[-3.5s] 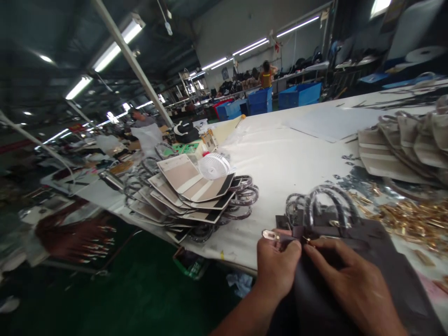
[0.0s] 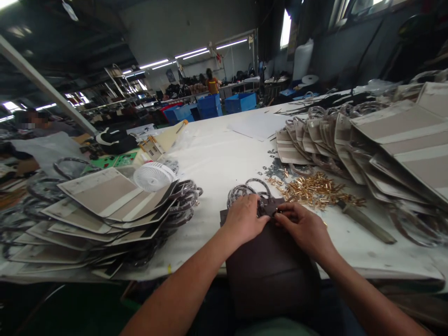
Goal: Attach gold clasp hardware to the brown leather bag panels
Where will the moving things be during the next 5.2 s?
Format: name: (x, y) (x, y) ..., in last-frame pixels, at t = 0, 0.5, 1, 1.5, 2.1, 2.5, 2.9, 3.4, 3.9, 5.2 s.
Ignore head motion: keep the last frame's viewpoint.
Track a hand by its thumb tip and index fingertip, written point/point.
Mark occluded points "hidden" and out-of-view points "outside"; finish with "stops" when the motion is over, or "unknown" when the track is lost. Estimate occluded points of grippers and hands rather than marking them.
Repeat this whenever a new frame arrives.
brown leather bag panel: (272, 266) (270, 268) (269, 274) (270, 280) (270, 280) (266, 292) (245, 288) (228, 285) (232, 288) (232, 288)
brown leather bag panel: hidden hidden hidden hidden (285, 206) (285, 206) (285, 206) (288, 246) (281, 246) (267, 258)
gold clasp loop: (277, 211) (274, 216) (276, 224) (275, 222) (277, 225) (277, 238) (252, 235) (232, 238) stops
left hand: (267, 216)/(261, 204) (264, 214)/(260, 205) (267, 214)/(261, 208) (271, 216)/(266, 211) (272, 221)/(265, 222) (268, 235)/(257, 237) (239, 228)/(230, 234) (239, 214)/(235, 204) (245, 214)/(244, 207) (236, 219)/(236, 206)
right hand: (277, 214)/(277, 209) (279, 223)/(272, 215) (282, 230)/(276, 223) (283, 228)/(277, 221) (279, 228)/(277, 217) (273, 243)/(277, 239) (256, 250)/(253, 229) (262, 261)/(252, 236) (309, 226)/(311, 225) (252, 225)/(254, 215)

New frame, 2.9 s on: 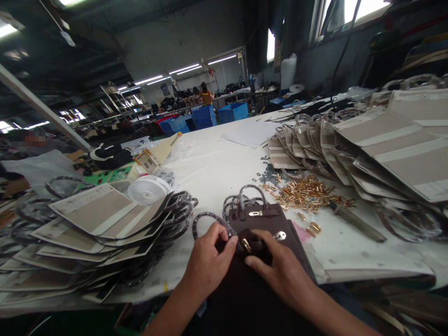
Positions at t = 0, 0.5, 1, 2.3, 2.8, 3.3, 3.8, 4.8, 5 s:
brown leather bag panel: (242, 301) (228, 295) (249, 258) stops
brown leather bag panel: (286, 247) (278, 254) (280, 257) (275, 264) (273, 269) (273, 270) (271, 267) (285, 256) (285, 255)
gold clasp loop: (246, 245) (227, 249) stops
gold clasp loop: hidden hidden hidden (249, 227) (241, 228) (240, 229) (235, 220) hidden hidden
left hand: (232, 238)/(224, 245) (233, 223)/(230, 213) (240, 223)/(238, 215) (231, 229)/(231, 215) (232, 231)/(228, 215) (233, 231)/(230, 218) (229, 224)/(228, 215) (272, 219)/(273, 212) (270, 216)/(270, 216)
right hand: (250, 260)/(247, 238) (257, 271)/(246, 246) (304, 230)/(306, 229) (247, 234)/(249, 223) (241, 232)/(241, 226) (239, 232)/(237, 229) (237, 226)/(239, 219) (314, 219)/(316, 220) (319, 226)/(319, 227)

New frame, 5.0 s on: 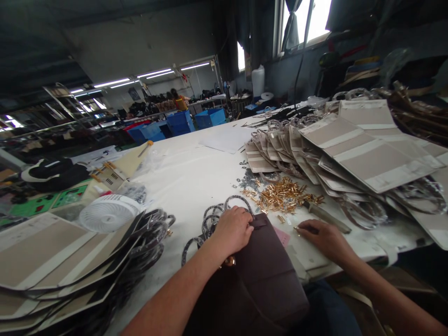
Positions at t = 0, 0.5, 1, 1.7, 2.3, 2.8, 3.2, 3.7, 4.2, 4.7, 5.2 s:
brown leather bag panel: (271, 267) (267, 274) (267, 275) (268, 278) (268, 280) (268, 280) (268, 284) (271, 289) (275, 310) (256, 271) (256, 271)
gold clasp loop: (297, 230) (266, 241) (262, 220) (268, 219) (270, 222) (266, 225) (264, 223) (266, 227) (290, 251) (259, 226) (259, 226)
left hand: (252, 227)/(253, 227) (250, 229)/(256, 206) (257, 229)/(256, 218) (257, 227)/(258, 200) (257, 226)/(257, 198) (255, 225)/(259, 201) (255, 224)/(260, 202) (259, 229)/(266, 207) (280, 256)/(293, 235) (182, 222)/(177, 210) unknown
right hand: (299, 230)/(299, 230) (273, 238)/(271, 239) (264, 217)/(264, 217) (271, 224)/(268, 220) (271, 226)/(268, 221) (269, 230)/(263, 225) (270, 229)/(263, 224) (273, 234)/(265, 232) (286, 252)/(282, 232) (266, 198)/(267, 195) (236, 191)/(238, 189)

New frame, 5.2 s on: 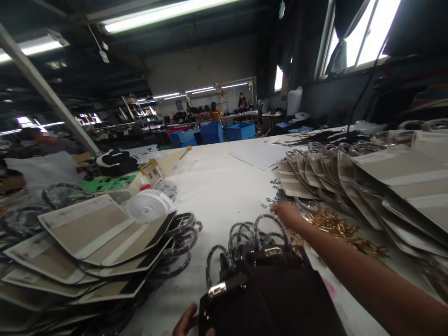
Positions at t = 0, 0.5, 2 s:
small gold hardware piece: hidden (284, 245) outside
right hand: (269, 210)/(271, 208) (282, 246)/(284, 256) outside

